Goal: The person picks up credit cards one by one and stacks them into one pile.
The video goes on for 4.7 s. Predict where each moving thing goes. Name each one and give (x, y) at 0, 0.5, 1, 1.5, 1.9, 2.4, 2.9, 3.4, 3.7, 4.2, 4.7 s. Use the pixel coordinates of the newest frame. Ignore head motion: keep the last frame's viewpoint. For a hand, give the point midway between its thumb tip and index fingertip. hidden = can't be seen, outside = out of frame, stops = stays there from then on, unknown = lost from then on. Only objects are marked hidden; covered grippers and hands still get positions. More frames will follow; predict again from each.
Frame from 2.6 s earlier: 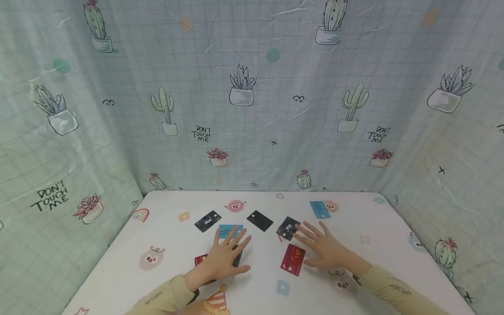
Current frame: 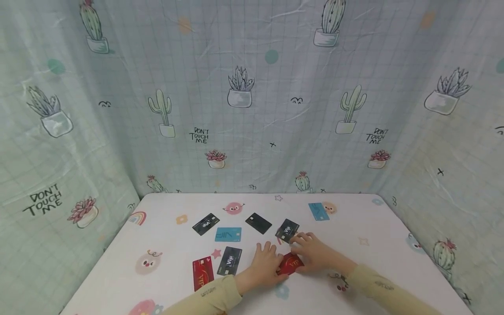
red VIP card: (290, 263) (287, 264) (287, 263) (287, 263) (287, 263) (288, 264) (289, 263) (289, 264) (287, 264) (284, 265) (279, 265)
left hand: (284, 269) (282, 268) (282, 268) (283, 267) (282, 266) (284, 267) (285, 265) (283, 264) (282, 264) (278, 267) (272, 267)

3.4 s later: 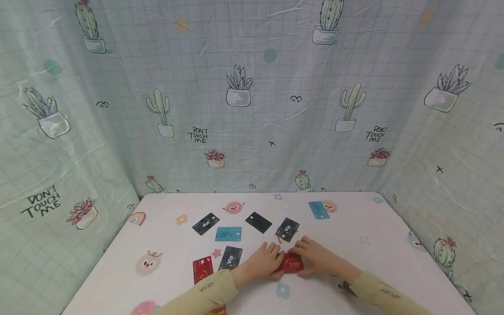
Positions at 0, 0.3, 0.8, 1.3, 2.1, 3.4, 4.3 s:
red VIP card: (289, 263) (288, 263) (284, 264) (279, 264) (272, 257) (267, 250) (267, 249)
left hand: (284, 263) (282, 264) (278, 266) (273, 267) (264, 261) (259, 252) (261, 253)
right hand: (290, 265) (288, 265) (286, 265) (282, 266) (276, 261) (272, 253) (273, 253)

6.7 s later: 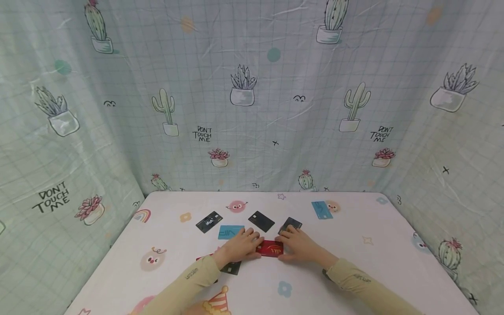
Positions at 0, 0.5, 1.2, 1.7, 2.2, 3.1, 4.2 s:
left hand: (262, 249) (258, 247) (252, 239) (252, 229) (254, 223) (257, 221) (256, 226)
right hand: (275, 251) (275, 247) (276, 242) (274, 234) (271, 226) (265, 225) (264, 228)

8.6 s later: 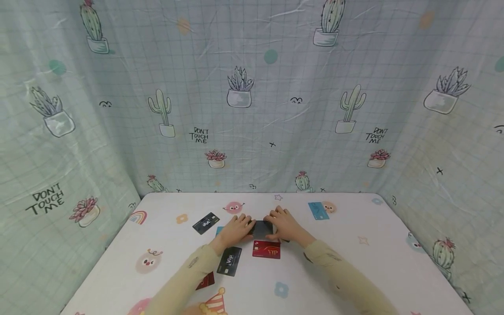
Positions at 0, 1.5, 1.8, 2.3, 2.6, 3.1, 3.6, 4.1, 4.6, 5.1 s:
plain black card: (263, 229) (267, 243) (268, 245) (268, 248) stops
left hand: (253, 229) (256, 245) (257, 248) (257, 251) stops
right hand: (263, 230) (271, 245) (272, 247) (272, 250) (272, 251) (273, 253) (272, 254) (272, 255) (272, 254) (276, 249)

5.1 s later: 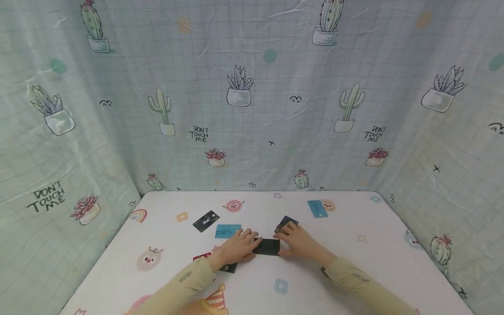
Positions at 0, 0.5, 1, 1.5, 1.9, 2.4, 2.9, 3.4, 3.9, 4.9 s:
left hand: (258, 248) (264, 239) (270, 236) (275, 228) (279, 227) (282, 227) (282, 230) (282, 231) (281, 229) (277, 229)
right hand: (275, 246) (287, 233) (294, 228) (295, 222) (293, 218) (290, 218) (288, 221) (288, 223) (289, 226) (285, 230)

